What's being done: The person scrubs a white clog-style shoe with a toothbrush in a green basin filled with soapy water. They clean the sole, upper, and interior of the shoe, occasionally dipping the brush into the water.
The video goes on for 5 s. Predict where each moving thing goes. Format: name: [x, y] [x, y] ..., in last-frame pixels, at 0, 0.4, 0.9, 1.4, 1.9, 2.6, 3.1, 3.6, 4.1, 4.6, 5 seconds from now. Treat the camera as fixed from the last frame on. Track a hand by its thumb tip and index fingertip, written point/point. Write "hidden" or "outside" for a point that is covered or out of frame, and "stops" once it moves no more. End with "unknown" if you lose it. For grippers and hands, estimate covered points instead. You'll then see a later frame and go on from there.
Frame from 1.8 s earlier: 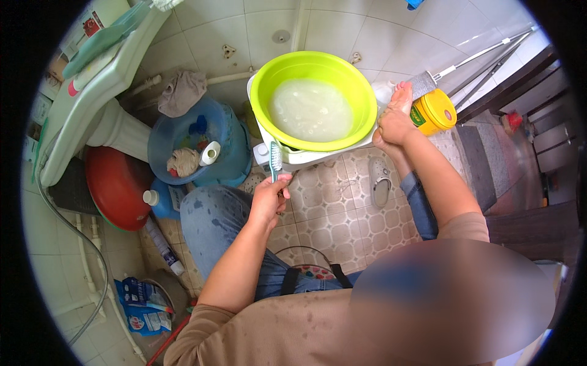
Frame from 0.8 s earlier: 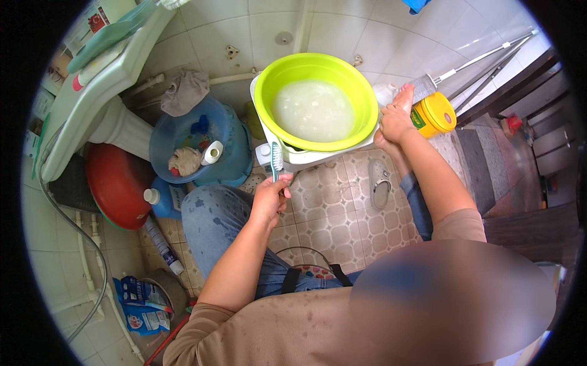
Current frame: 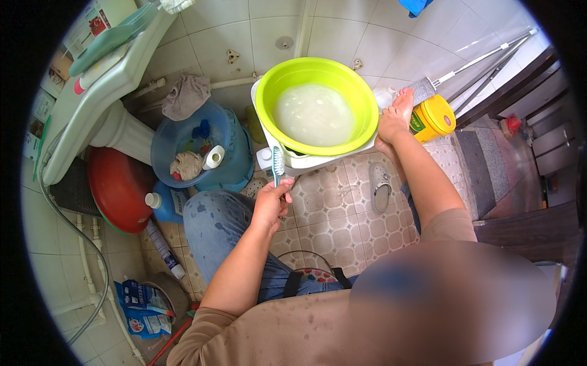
right hand: [381, 125]/[381, 123] [385, 133]/[388, 132] [382, 143]/[378, 146] [333, 132]/[329, 132] [388, 120]/[389, 119] [395, 102]/[402, 89] [377, 142]/[381, 138] [370, 170]/[364, 163] [351, 192]/[346, 185] [334, 219]/[331, 213] [332, 222]/[327, 218]

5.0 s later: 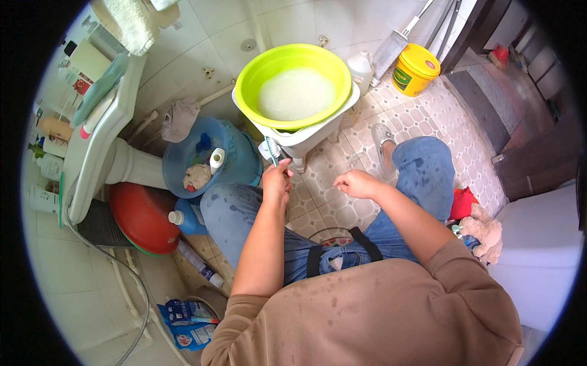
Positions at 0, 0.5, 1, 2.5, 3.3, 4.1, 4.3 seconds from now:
light blue scrub brush: [273, 152] [267, 158] [255, 167] [319, 165] [322, 165] [316, 165] [312, 167]
white clog shoe: [257, 169] [257, 169] [257, 169] [342, 164] [341, 161] [344, 172] [340, 172]
left hand: [284, 163]/[288, 161] [281, 165]/[283, 165] [270, 169]/[272, 166] [330, 187]/[334, 181] [328, 176]/[325, 180] [324, 173]/[323, 176] [320, 175]/[319, 178]
right hand: [340, 188]/[336, 186] [335, 205]/[332, 203] [332, 208]/[331, 207] [332, 192]/[331, 190] [323, 195]/[321, 194] [379, 180]/[376, 179] [384, 167]/[378, 166]

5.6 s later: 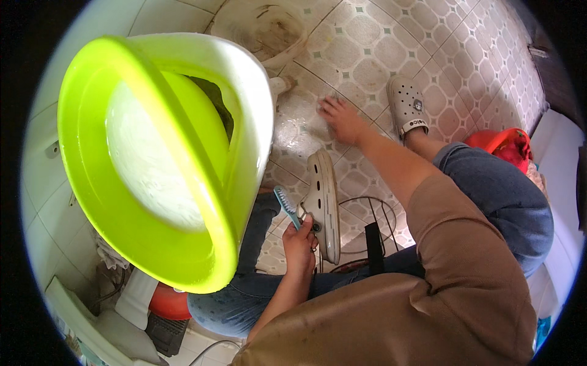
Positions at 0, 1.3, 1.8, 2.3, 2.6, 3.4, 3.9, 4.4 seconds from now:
light blue scrub brush: [289, 210] [283, 201] [282, 197] [272, 213] [265, 202] [258, 199] [264, 203] [280, 215]
white clog shoe: [322, 205] [315, 201] [321, 196] [306, 211] [297, 206] [289, 204] [297, 203] [312, 216]
clump of dark hair: [328, 95] hidden [566, 256] [521, 269] hidden hidden hidden hidden
left hand: [309, 216]/[307, 222] [303, 205]/[301, 209] [301, 197]/[301, 206] [288, 208]/[293, 217] [282, 202]/[283, 209] [275, 200]/[274, 210] [282, 201]/[284, 209] [301, 222]/[299, 220]

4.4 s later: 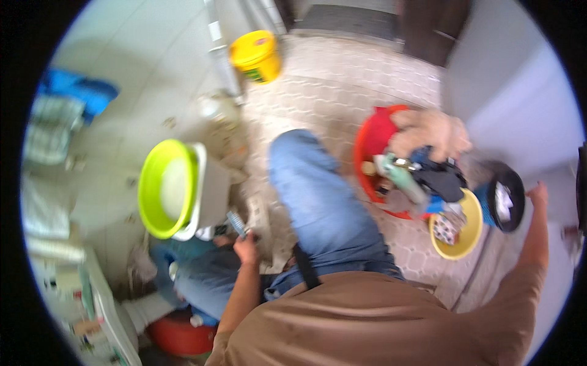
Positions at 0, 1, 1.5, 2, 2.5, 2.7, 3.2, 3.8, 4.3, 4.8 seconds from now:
light blue scrub brush: [238, 225] [135, 251] [151, 199] [158, 198] [175, 186] [177, 187] [183, 199] [179, 177] [177, 171] [179, 188]
white clog shoe: [259, 229] [150, 226] [177, 194] [187, 179] [181, 181] [189, 167] [197, 160] [202, 162] [204, 160] [199, 164]
left hand: [251, 231]/[252, 233] [144, 249]/[145, 244] [162, 193]/[161, 201] [164, 200]/[167, 198] [181, 188]/[187, 188] [183, 188]/[189, 187] [187, 201]/[185, 197] [181, 186]/[181, 178] [181, 180]/[181, 170] [182, 194]/[181, 186]
right hand: [531, 191]/[539, 184] [190, 172]/[190, 167] [173, 174]/[182, 169] [183, 172]/[180, 168] [168, 171]/[172, 177] [177, 180]/[180, 183] [192, 188]/[194, 179] [199, 187]/[200, 181] stops

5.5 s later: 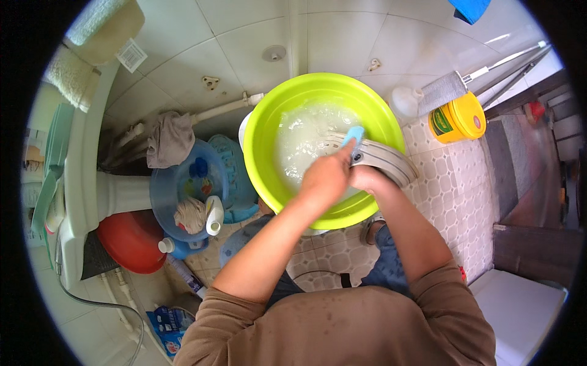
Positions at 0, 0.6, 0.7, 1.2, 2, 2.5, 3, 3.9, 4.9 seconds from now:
light blue scrub brush: [351, 140] [360, 141] [329, 131] [353, 136] [316, 136] [322, 134] [358, 142] [330, 128] [322, 127]
white clog shoe: [374, 158] [376, 157] [374, 158] [375, 159] [370, 158] [370, 158] [376, 158] [376, 156] [374, 146]
left hand: [341, 161]/[346, 144] [353, 167]/[361, 144] [330, 153]/[333, 134] [350, 158]/[355, 142] [319, 151]/[319, 140] [325, 150]/[323, 134] [357, 164]/[361, 147] [331, 140]/[334, 129] [321, 149]/[321, 130]
right hand: [338, 178]/[336, 160] [337, 170]/[336, 152] [339, 180]/[340, 161] [334, 172]/[334, 156] [336, 177]/[338, 164] [339, 174]/[341, 165] [333, 168]/[335, 153] [336, 175]/[338, 156] [343, 167]/[334, 154]

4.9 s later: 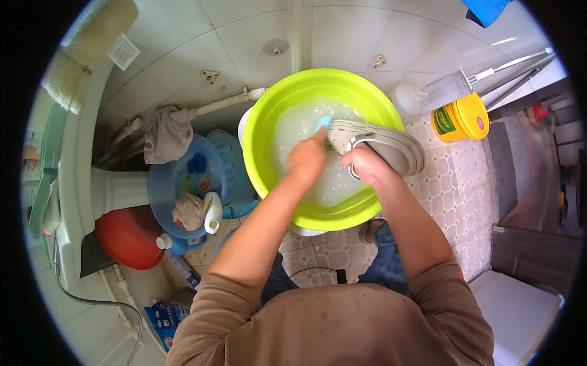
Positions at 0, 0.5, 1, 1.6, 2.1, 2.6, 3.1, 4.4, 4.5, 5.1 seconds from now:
light blue scrub brush: [323, 125] [343, 132] [322, 123] [316, 126] [300, 124] [350, 124] [328, 121] [304, 132] [306, 133] [372, 134]
left hand: [321, 147]/[322, 128] [344, 154]/[346, 135] [325, 147]/[326, 124] [320, 142]/[317, 128] [299, 138]/[291, 129] [339, 146]/[336, 127] [330, 145]/[328, 122] [314, 145]/[304, 127] [315, 145]/[305, 127] [352, 162]/[356, 139]
right hand: [344, 166]/[335, 152] [344, 158]/[336, 141] [342, 161]/[337, 143] [338, 161]/[337, 137] [345, 145]/[345, 144] [337, 161]/[336, 156] [340, 162]/[339, 152] [351, 143]/[347, 132] [352, 144]/[347, 133] [342, 152]/[338, 147]

